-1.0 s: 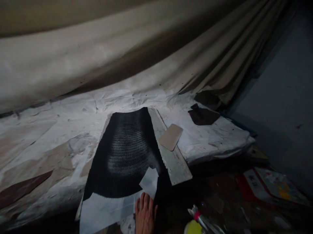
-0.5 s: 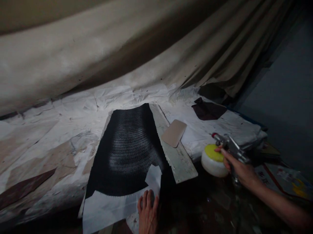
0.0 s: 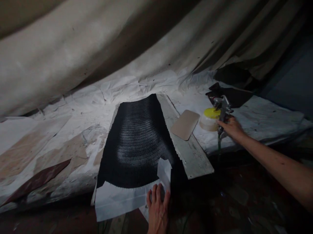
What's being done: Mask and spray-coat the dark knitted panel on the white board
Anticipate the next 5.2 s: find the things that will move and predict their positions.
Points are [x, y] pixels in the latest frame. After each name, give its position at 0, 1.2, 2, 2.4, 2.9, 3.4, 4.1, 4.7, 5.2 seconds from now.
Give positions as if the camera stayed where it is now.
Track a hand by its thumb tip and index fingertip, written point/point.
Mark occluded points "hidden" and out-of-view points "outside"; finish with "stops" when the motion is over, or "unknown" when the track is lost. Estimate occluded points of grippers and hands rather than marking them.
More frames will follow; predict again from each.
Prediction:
white curved paper masking strip: [133, 198] [133, 199] [133, 199] [133, 199] [139, 196] [140, 194] [141, 194] [134, 194] [134, 195]
left hand: [169, 200]/[168, 191] [164, 195]/[163, 183] [162, 187]/[165, 177] [158, 167]/[162, 165] [162, 157]/[170, 157] [162, 159]/[171, 158] [162, 157]/[165, 153] [165, 162]/[167, 162] [165, 162]/[166, 162]
right hand: [219, 123]/[225, 120] [176, 168]/[175, 170] [179, 170]/[176, 167] [173, 166]/[171, 166] [175, 167]/[173, 166] [176, 168]/[175, 169] [175, 168]/[174, 167] [175, 167]/[174, 168] [176, 169]/[176, 170]

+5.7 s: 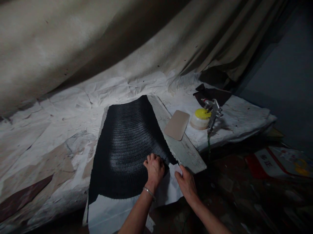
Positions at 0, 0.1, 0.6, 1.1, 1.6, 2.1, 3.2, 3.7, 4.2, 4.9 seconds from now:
white curved paper masking strip: [134, 205] [134, 206] [133, 206] [135, 207] [137, 206] [137, 207] [145, 202] [141, 204] [139, 204] [122, 212]
left hand: [160, 163]/[162, 164] [160, 165]/[161, 162] [163, 165]/[164, 163] [164, 168]/[166, 171] [162, 168]/[163, 170] [163, 170]/[162, 166] [102, 222]/[105, 207] [91, 218]/[89, 212] [86, 217]/[84, 208] [80, 219]/[79, 207]

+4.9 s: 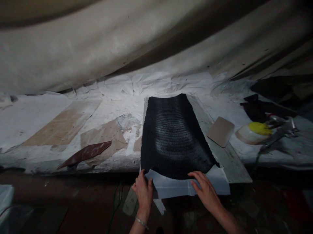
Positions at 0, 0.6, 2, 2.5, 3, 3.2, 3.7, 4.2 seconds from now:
white curved paper masking strip: [183, 187] [194, 185] [183, 182] [184, 181] [187, 180] [186, 180] [187, 181] [187, 183]
left hand: [147, 179]/[144, 171] [151, 172]/[146, 167] [179, 191]/[180, 179] [179, 177]/[185, 174] [179, 176]/[185, 173] [179, 177]/[185, 173] [176, 177]/[185, 173] [176, 177]/[185, 172]
right hand: [193, 180]/[189, 175] [186, 192]/[177, 185] [189, 192]/[184, 180] [189, 188]/[186, 184] [195, 185]/[191, 189] [194, 187]/[190, 189] [197, 187]/[194, 191] [194, 193]/[192, 192]

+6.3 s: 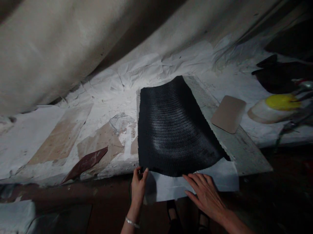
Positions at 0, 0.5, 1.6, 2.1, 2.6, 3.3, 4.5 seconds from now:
white curved paper masking strip: [184, 187] [192, 182] hidden hidden hidden [296, 195] [272, 190]
right hand: [188, 189]/[183, 177] [174, 202]/[169, 187] unknown

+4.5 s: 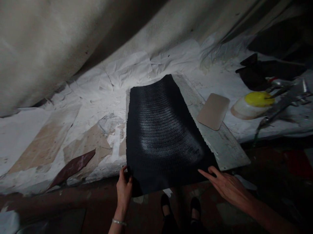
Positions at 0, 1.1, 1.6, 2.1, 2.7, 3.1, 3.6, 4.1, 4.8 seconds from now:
white curved paper masking strip: [245, 183] [206, 186] [220, 179] [219, 180] [209, 189] outside outside [210, 229] outside
left hand: [130, 176]/[127, 167] [166, 191]/[170, 181] [161, 187]/[165, 178] [141, 184]/[146, 177] [136, 182]/[136, 176] [146, 187]/[143, 180] outside/[245, 224] outside/[211, 220] [167, 212]/[159, 187]
right hand: [216, 179]/[200, 170] [203, 183]/[195, 179] [194, 186]/[182, 175] [196, 186]/[181, 175] [220, 189]/[212, 176] [257, 206]/[249, 200] [260, 227]/[236, 210] [255, 210]/[221, 188] outside

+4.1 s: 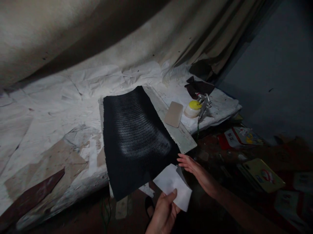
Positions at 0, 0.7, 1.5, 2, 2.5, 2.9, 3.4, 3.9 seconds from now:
white curved paper masking strip: [174, 186] [163, 197] [174, 220] [174, 217] [165, 209] [163, 190] [149, 181] [152, 184]
left hand: [175, 188]/[175, 182] [148, 187]/[141, 176] [157, 196]/[163, 194] [153, 214]/[157, 189] [139, 193]/[139, 194] [118, 186]/[117, 188] [111, 188]/[110, 193] [111, 195]/[111, 199]
right hand: [187, 160]/[177, 160] [178, 211]/[169, 208] [185, 222]/[174, 220] [190, 217]/[169, 212] [194, 214]/[185, 211] [189, 187]/[186, 182] [177, 165]/[180, 164] [183, 165]/[183, 167]

